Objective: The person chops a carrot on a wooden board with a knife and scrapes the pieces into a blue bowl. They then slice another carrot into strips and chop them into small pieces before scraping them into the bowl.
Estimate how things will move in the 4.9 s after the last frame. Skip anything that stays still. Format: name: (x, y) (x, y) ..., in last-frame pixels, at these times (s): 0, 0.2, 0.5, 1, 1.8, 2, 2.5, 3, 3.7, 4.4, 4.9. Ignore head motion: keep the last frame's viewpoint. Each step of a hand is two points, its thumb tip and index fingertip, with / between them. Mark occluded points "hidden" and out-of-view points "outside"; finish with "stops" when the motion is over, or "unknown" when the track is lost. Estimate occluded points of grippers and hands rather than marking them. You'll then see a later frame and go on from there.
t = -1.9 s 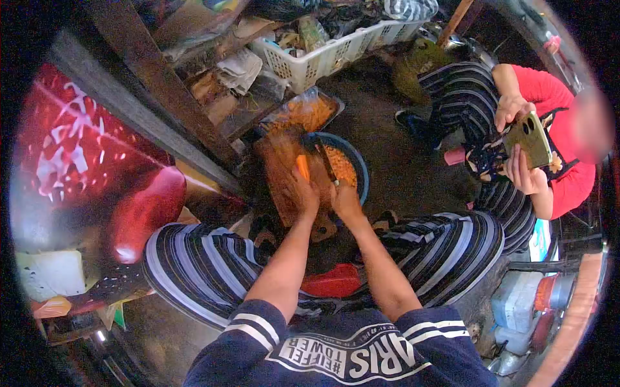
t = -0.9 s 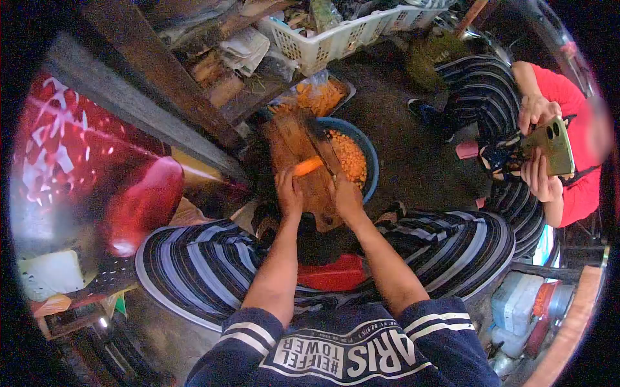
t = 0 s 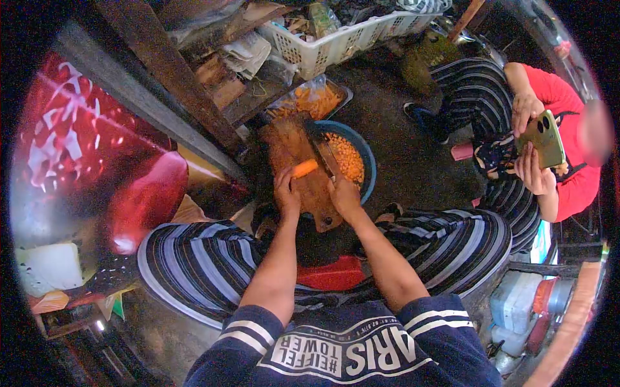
kitchen knife: (321, 153) (314, 158) (316, 159) (315, 160) (310, 165) (313, 162) (308, 168) (307, 170) (307, 169) (317, 174) (335, 164)
left hand: (292, 178)/(292, 170) (293, 179)/(292, 171) (292, 181)/(292, 171) (293, 178)/(293, 170) (293, 179)/(292, 170) (293, 178)/(292, 169) (292, 180)/(292, 170) (292, 179)/(292, 170) (293, 177)/(291, 168) (292, 181)/(291, 170) (311, 173)/(311, 163)
right hand: (330, 183)/(336, 176) (326, 182)/(333, 173) (328, 184)/(333, 177) (325, 183)/(331, 180) (322, 188)/(329, 183) (322, 179)/(327, 171) (317, 192)/(325, 192) (317, 197)/(323, 193) (316, 195)/(324, 193) (323, 195)/(332, 197) (341, 186)/(349, 186)

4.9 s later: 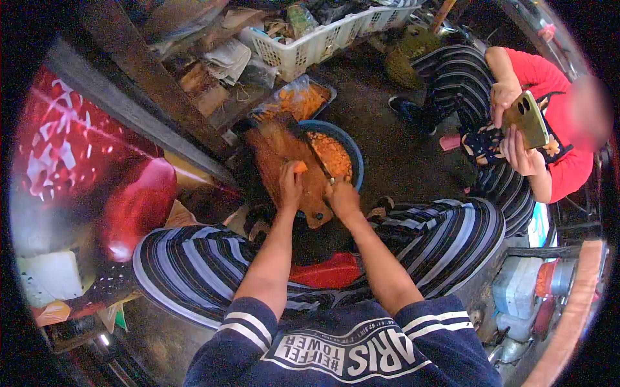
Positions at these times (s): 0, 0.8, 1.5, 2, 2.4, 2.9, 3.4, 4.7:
kitchen knife: (321, 162) (308, 163) (303, 167) (304, 166) (300, 173) (290, 178) (328, 160) (373, 162)
left hand: (298, 172)/(297, 162) (293, 173)/(291, 168) (293, 172)/(292, 166) (294, 171)/(292, 166) (291, 171)/(290, 169) (273, 179)/(270, 165) (299, 183)/(291, 167) (322, 144)/(317, 141)
right hand: (328, 183)/(337, 183) (315, 185)/(321, 180) (314, 186)/(320, 187) (314, 191)/(322, 188) (310, 196)/(318, 191) (304, 195)/(313, 198) (335, 181)/(343, 181) (372, 167)/(383, 167)

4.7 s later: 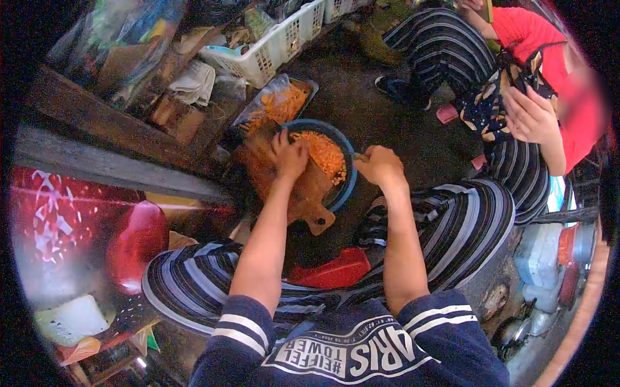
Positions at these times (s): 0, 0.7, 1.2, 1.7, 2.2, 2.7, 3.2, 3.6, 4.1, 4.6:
kitchen knife: (359, 157) (323, 174) (320, 176) (327, 126) (337, 119) (341, 129) (316, 171) (303, 173) (292, 171) (288, 166)
wooden cutting board: (289, 176) (284, 176) (284, 175) (296, 148) (300, 140) (309, 142) (287, 168) stops
thick peeled carrot: hidden hidden hidden (293, 183) (293, 176) (263, 162) (269, 169) (269, 175) stops
left hand: (306, 145)/(302, 142) (272, 191)/(255, 198) (268, 186)/(261, 201) (272, 173)/(274, 170) (308, 191)/(290, 178) (254, 159)/(251, 156) (285, 170)/(274, 156) (282, 169)/(270, 164) (279, 162)/(264, 160) (281, 162)/(268, 161)
right hand: (358, 163)/(371, 159) (324, 181)/(334, 174) (324, 191)/(335, 190) (326, 160)/(331, 161) (332, 152)/(340, 154) (341, 164)/(346, 162) (315, 206)/(324, 201) (314, 199)/(322, 196) (305, 195)/(316, 192) (301, 187)/(311, 185)

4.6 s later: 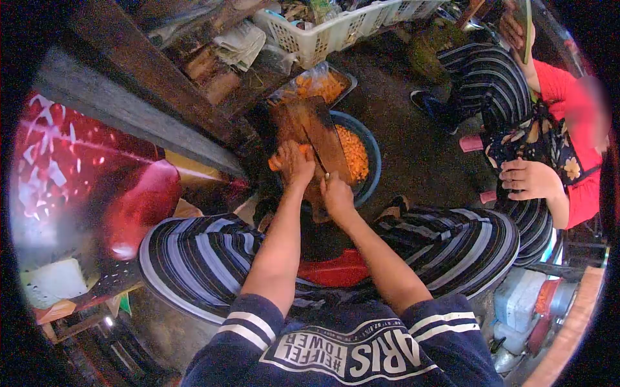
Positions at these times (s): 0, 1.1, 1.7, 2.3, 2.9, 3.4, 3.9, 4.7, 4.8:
kitchen knife: (316, 155) (356, 119) (337, 124) (318, 156) (312, 156) stops
thick peeled carrot: (291, 157) (295, 149) (299, 143) (300, 146) stops
small carrot end piece: hidden (337, 127) (328, 84) hidden hidden hidden hidden hidden hidden
left hand: (309, 149)/(295, 144) (298, 155)/(286, 146) (313, 149)/(297, 138) (299, 154)/(288, 140) (299, 140)/(295, 139) stops
right hand: (325, 179)/(334, 179) (340, 123)/(343, 123) (343, 146)/(349, 142) (326, 183)/(336, 176) (320, 187)/(333, 184) (317, 184)/(329, 183) (315, 178)/(327, 174) (313, 170)/(320, 166) (313, 172)/(321, 167)

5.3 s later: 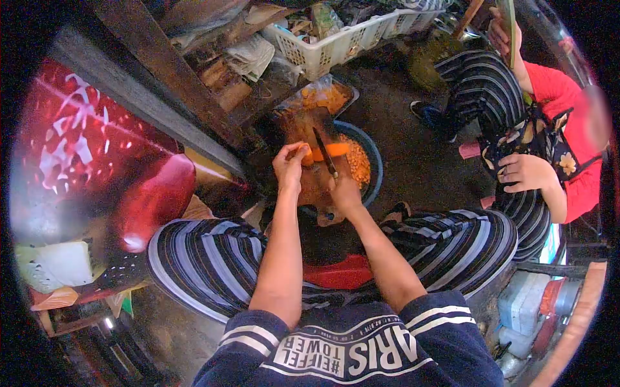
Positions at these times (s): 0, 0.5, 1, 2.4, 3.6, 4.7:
kitchen knife: (325, 154) (316, 152) (312, 156) (315, 164) (307, 152) (312, 160)
right hand: (332, 179)/(339, 179) (325, 183)/(335, 181) (321, 190)/(332, 186) (321, 186)/(330, 185) (319, 186)/(329, 182) (318, 184)/(325, 178)

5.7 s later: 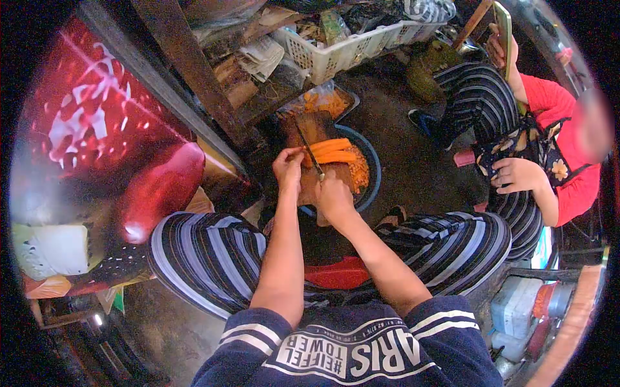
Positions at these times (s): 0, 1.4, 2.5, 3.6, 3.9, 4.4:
kitchen knife: (309, 150) (308, 147) (311, 158) (321, 175) (351, 169) (384, 157)
thick peeled carrot: (305, 158) (304, 155) (307, 153) (301, 139) (303, 170) (339, 150)
left hand: (301, 154)/(300, 149) (303, 151)/(301, 148) (304, 151)/(302, 145) (308, 142)/(299, 137) (307, 156)/(297, 158) (323, 159)/(323, 135)
right hand: (322, 180)/(329, 181) (317, 177)/(324, 176) (317, 177)/(321, 171) (330, 198)/(340, 196) (372, 191)/(378, 194) (388, 173)/(393, 180)

